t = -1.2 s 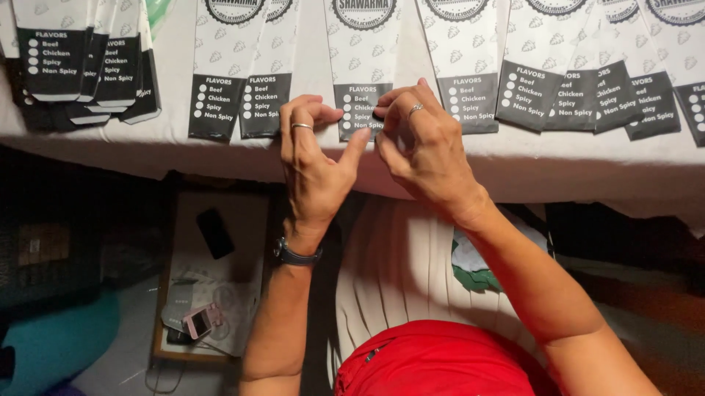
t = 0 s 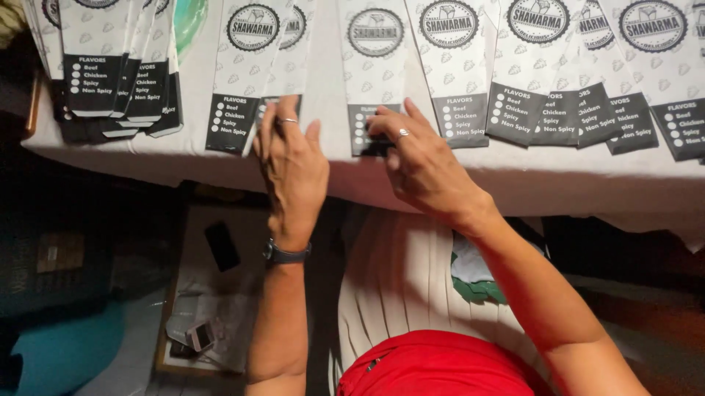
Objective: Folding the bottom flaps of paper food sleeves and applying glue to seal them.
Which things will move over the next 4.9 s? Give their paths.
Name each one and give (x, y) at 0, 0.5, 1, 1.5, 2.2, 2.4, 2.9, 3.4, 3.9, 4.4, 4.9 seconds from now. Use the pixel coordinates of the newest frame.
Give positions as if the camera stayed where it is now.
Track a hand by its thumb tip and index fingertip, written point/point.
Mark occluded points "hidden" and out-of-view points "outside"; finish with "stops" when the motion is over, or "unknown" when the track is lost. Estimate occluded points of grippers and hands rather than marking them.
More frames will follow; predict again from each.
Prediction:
black and white shawarma paper sleeve: (374, 79) (388, 93) stops
black and white shawarma paper sleeve: (287, 73) (352, 71) (350, 84) (353, 87) (352, 88) (353, 88) (360, 82) (382, 74) (386, 79) stops
black and white shawarma paper sleeve: (242, 75) (242, 75) (242, 75) (242, 75) (242, 75) (242, 75) (242, 75) (304, 78) (304, 82) (302, 89) (305, 92)
small black glue applicator: (378, 144) (367, 139) (360, 141) (363, 136) (366, 134) (368, 134) (366, 141) (384, 134) (322, 140) (323, 145) (328, 132)
left hand: (314, 122)/(296, 95) (351, 159)/(337, 112) (338, 160)/(336, 151) (334, 145)/(327, 151) (330, 144)/(312, 128) (327, 145)/(314, 128) (314, 131)/(305, 115) (358, 125)/(313, 89) (299, 158)/(294, 133) (300, 155)/(297, 153) (293, 144)/(279, 144)
right hand: (390, 147)/(370, 128) (391, 155)/(372, 135) (358, 156)/(360, 150) (365, 146)/(372, 153) (364, 145)/(375, 140) (367, 143)/(371, 133) (368, 146)/(367, 140) (397, 136)/(382, 130) (329, 156)/(321, 148) (326, 152)/(326, 153) (332, 141)/(343, 147)

